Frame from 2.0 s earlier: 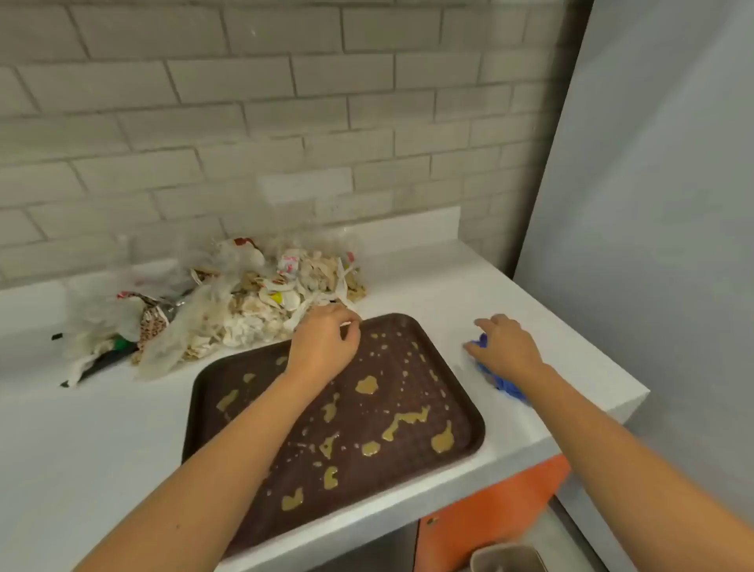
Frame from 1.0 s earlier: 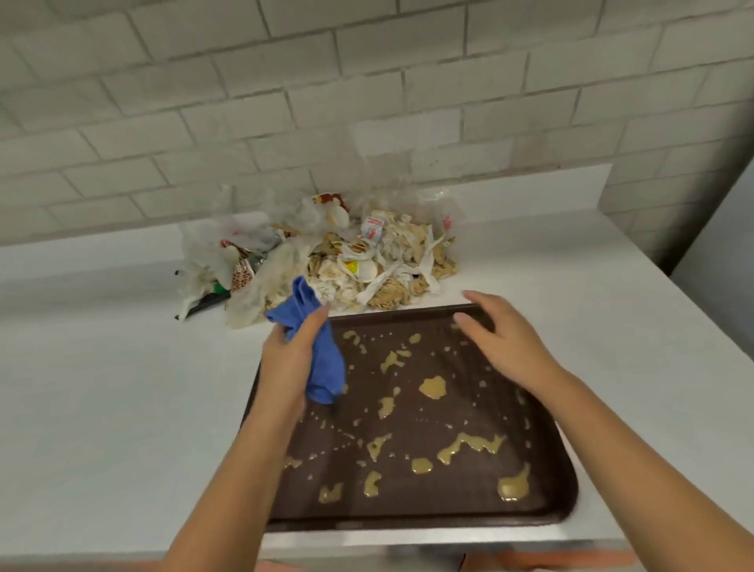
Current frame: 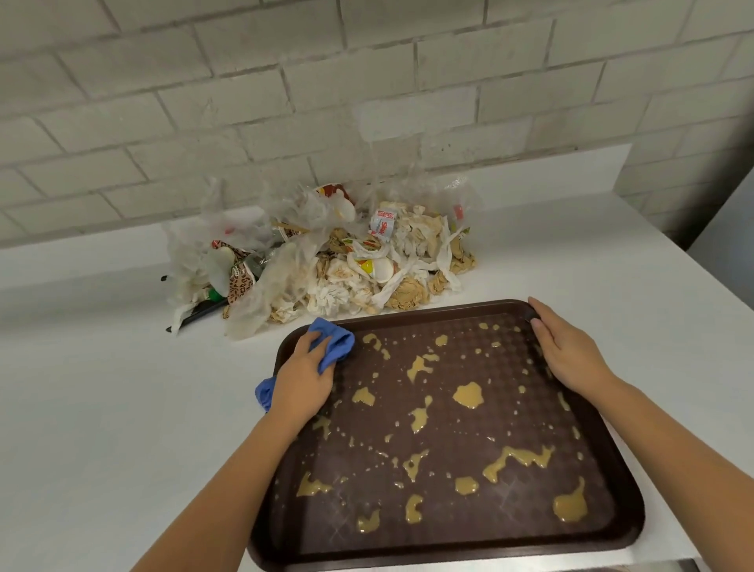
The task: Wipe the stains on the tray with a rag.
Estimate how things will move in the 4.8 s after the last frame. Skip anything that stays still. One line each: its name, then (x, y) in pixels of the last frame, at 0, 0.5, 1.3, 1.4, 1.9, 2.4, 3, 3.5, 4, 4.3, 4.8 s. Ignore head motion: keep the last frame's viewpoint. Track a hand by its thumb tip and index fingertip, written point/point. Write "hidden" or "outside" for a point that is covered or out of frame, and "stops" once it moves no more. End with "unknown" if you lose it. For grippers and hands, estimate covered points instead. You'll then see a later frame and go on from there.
blue rag: (318, 351) (358, 343) (490, 331) (503, 330) (515, 338) (523, 370) (460, 370) (322, 376) (323, 371) (325, 371) (423, 365)
left hand: (328, 356)/(330, 331) (370, 354)/(375, 325) (493, 341)/(500, 307) (506, 339)/(515, 307) (520, 352)/(533, 324) (536, 385)/(543, 382) (443, 341)/(465, 335) (328, 367)/(321, 368) (320, 367)/(308, 338) (323, 368)/(312, 338) (424, 362)/(410, 330)
right hand: (532, 320)/(529, 299) (539, 317)/(532, 298) (549, 315)/(534, 299) (549, 316)/(535, 298) (551, 322)/(543, 290) (552, 324)/(537, 294) (550, 323)/(533, 300) stops

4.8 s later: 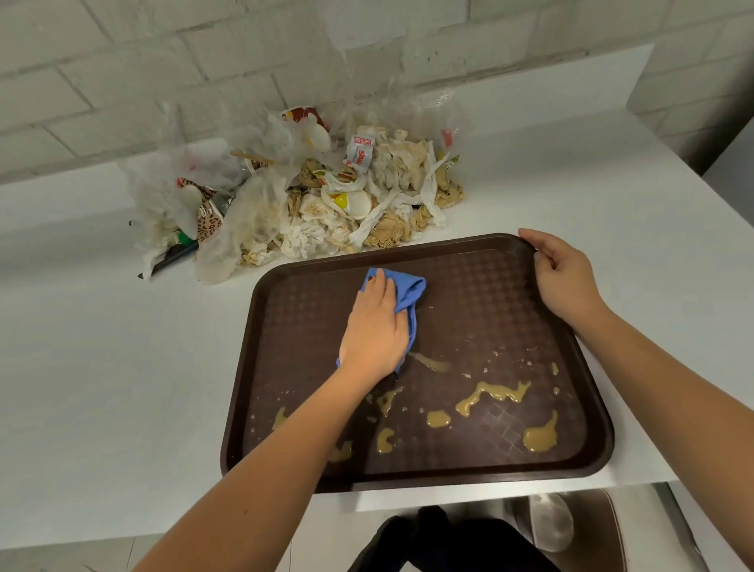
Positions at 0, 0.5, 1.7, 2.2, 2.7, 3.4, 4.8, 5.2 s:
blue rag: (401, 304) (508, 306) (453, 313) (439, 285) (469, 281) (504, 272) (504, 386) (516, 391)
left hand: (400, 302)/(387, 269) (505, 311)/(500, 274) (443, 265)/(460, 273) (438, 281)/(444, 267) (451, 241)/(452, 249) (296, 300)/(289, 307) (235, 356)/(239, 356) (236, 354)/(240, 355)
right hand: (539, 252)/(519, 233) (543, 253)/(542, 217) (533, 249)/(534, 215) (527, 294)/(512, 276) (485, 297)/(468, 298) (509, 286)/(518, 245) (506, 418)/(508, 356) (488, 414)/(520, 364)

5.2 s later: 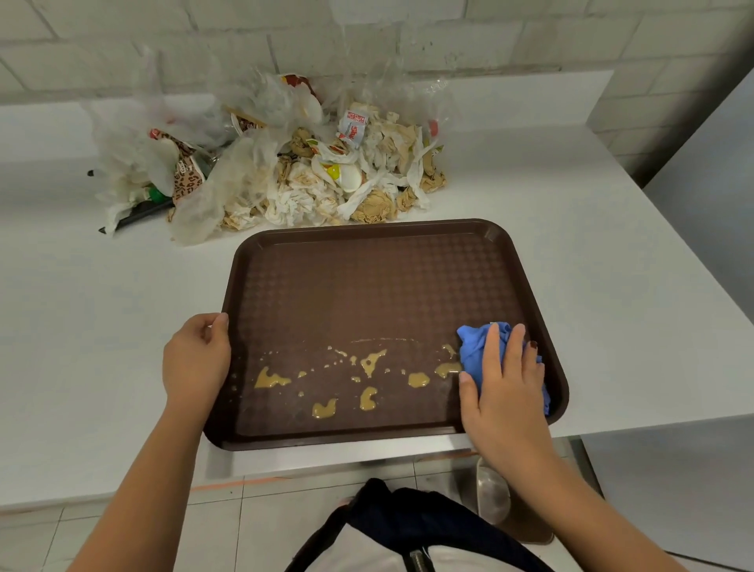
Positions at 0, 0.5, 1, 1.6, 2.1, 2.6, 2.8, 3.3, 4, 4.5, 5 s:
blue rag: (490, 356) (458, 364) (358, 351) (238, 353) (228, 400) (248, 411) (302, 406) (442, 392) (527, 397) (546, 410) (650, 318)
right hand: (465, 375)/(494, 334) (446, 379)/(459, 327) (338, 373)/(368, 318) (229, 377)/(233, 329) (226, 423)/(214, 380) (262, 434)/(247, 433) (312, 432)/(294, 434) (435, 420)/(421, 418) (509, 398)/(523, 406) (501, 364)/(536, 381) (632, 305)/(636, 289)

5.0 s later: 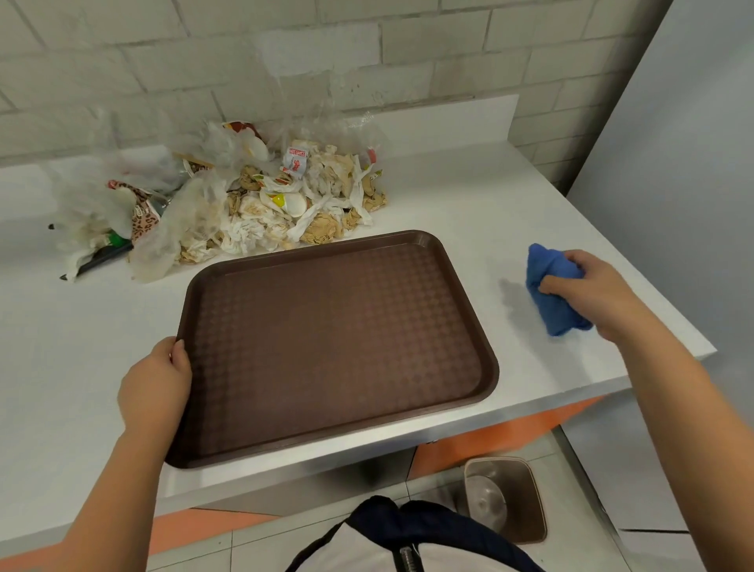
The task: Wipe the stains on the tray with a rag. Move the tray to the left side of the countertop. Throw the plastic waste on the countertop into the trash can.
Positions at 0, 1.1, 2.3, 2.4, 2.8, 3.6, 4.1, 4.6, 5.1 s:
brown plastic tray: (330, 344) (330, 328) outside outside outside outside outside outside outside
left hand: (174, 346)/(174, 349) (157, 339)/(151, 336) outside outside outside outside outside outside (57, 237)/(61, 226)
right hand: (543, 283)/(546, 268) (475, 289)/(472, 281) (141, 262)/(155, 254) (130, 262)/(146, 255) (37, 286)/(60, 281) (38, 266)/(61, 269) (67, 260)/(88, 262) (50, 250)/(72, 235) (141, 209)/(151, 193)

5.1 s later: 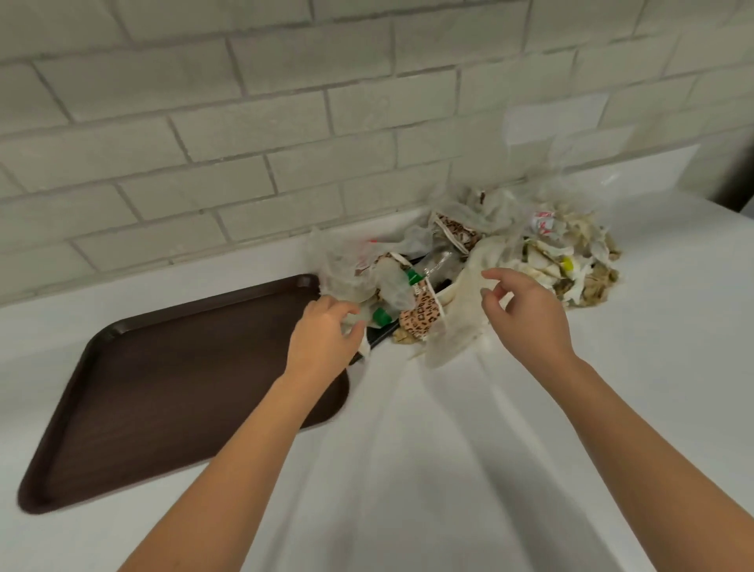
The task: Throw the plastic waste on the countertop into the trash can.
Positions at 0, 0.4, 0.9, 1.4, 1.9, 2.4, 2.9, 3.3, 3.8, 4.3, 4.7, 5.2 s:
crumpled translucent white plastic wrap: (368, 274) (389, 276) (384, 248) (384, 190) (397, 258) (414, 316) (359, 297) (379, 290) (396, 276) (467, 217) (485, 219) (457, 186)
crumpled clear plastic bags: (469, 301) (469, 301) (510, 270) (546, 198) (523, 275) (474, 354) (488, 343) (478, 352) (498, 348) (571, 232) (545, 206) (668, 164)
left hand: (359, 323)/(355, 311) (416, 285)/(372, 245) (373, 227)/(374, 219) (364, 166)/(375, 143) (365, 220)/(373, 232) (427, 327)/(411, 308) (345, 276)/(324, 280) (372, 289)/(351, 288) (381, 260)/(365, 253) (487, 175)/(447, 198) (468, 217)/(472, 199) (450, 148)/(429, 170)
right hand: (486, 289)/(482, 271) (464, 296)/(465, 218) (510, 238)/(506, 222) (582, 175)/(561, 152) (533, 210)/(515, 241) (454, 370)/(465, 335) (480, 335)/(476, 312) (464, 345)/(462, 317) (501, 336)/(474, 303) (570, 182)/(564, 170) (529, 213)/(538, 206) (669, 147)/(666, 136)

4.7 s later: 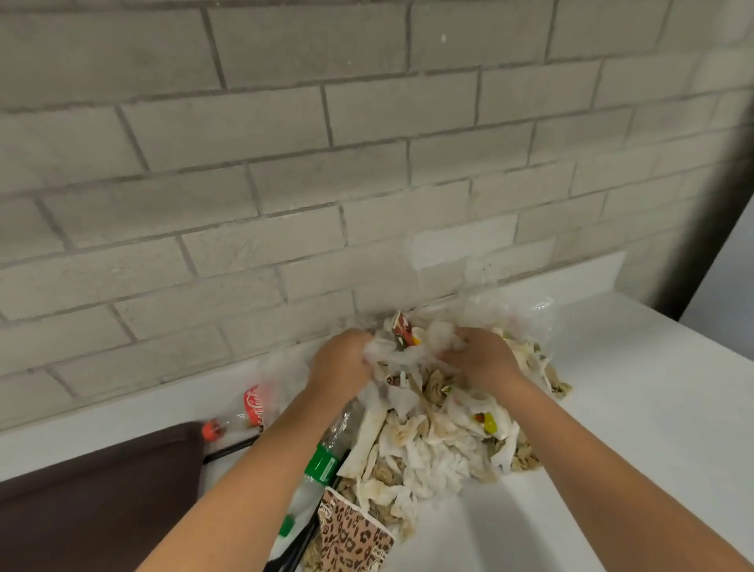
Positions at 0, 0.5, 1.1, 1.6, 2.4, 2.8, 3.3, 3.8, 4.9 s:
crumpled translucent white plastic wrap: (386, 360) (349, 324) (350, 328) (324, 334) (440, 348) (405, 341) (292, 291) (350, 363) (427, 333)
crumpled clear plastic bags: (454, 342) (570, 308) (487, 329) (495, 299) (529, 277) (504, 300) (471, 350) (499, 309) (629, 364)
left hand: (367, 358)/(373, 334) (334, 287)/(320, 305) (339, 324)/(332, 307) (320, 289)/(314, 299) (465, 320)/(428, 296) (406, 300)/(380, 297) (272, 270)/(283, 248) (369, 285)/(334, 291) (425, 292)/(421, 287)
right hand: (436, 350)/(452, 336) (569, 287)/(566, 272) (458, 314)/(480, 299) (516, 286)/(510, 271) (550, 251)/(550, 243) (493, 236)/(498, 269) (422, 342)/(425, 333) (478, 259)/(468, 241) (625, 316)/(638, 334)

